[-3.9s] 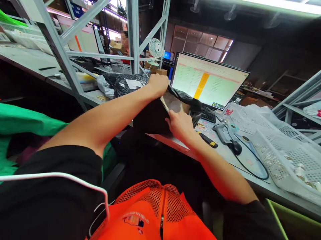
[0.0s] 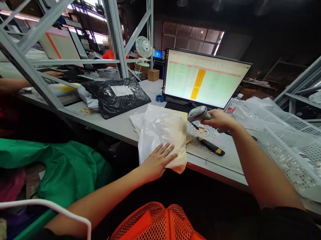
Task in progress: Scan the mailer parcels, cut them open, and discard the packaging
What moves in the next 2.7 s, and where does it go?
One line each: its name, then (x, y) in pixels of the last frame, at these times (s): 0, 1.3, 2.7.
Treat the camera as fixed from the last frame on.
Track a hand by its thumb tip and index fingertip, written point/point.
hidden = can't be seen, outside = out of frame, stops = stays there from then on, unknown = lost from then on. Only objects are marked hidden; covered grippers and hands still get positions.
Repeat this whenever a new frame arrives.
white and yellow garment bag: (162, 135) (154, 105) (156, 131)
gray barcode scanner: (200, 115) (209, 122) (219, 124)
left hand: (165, 165)/(177, 155) (143, 107)/(145, 105) (148, 141)/(148, 148)
right hand: (202, 123)/(204, 123) (209, 131)/(212, 129) (217, 134)/(222, 133)

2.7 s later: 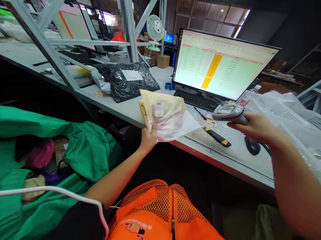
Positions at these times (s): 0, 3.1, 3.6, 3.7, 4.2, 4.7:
gray barcode scanner: (230, 113) (234, 126) stops

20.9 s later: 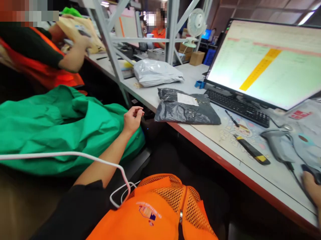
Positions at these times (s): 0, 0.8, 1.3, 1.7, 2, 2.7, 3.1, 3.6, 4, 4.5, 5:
gray barcode scanner: (277, 145) (283, 138) (282, 134) (278, 119) (259, 121) hidden hidden hidden hidden (273, 138) hidden
black mailer with white shipping label: (186, 107) (186, 107) (201, 126) (200, 127) (201, 126) (196, 129) (196, 129) (198, 130) (198, 128) (209, 101) (214, 110)
black and yellow utility knife: (252, 149) (252, 149) (252, 149) (252, 149) (252, 149) (252, 149) (252, 149) (252, 149) (252, 149) (290, 139) (283, 94)
left hand: (143, 111)/(145, 110) (186, 106)/(188, 105) (214, 145)/(218, 133) (216, 155)/(220, 140) (215, 154)/(220, 143) (191, 147)/(208, 132) (189, 142)/(209, 132) (188, 143)/(208, 132) (189, 141)/(206, 132) (214, 86)/(207, 84) unknown

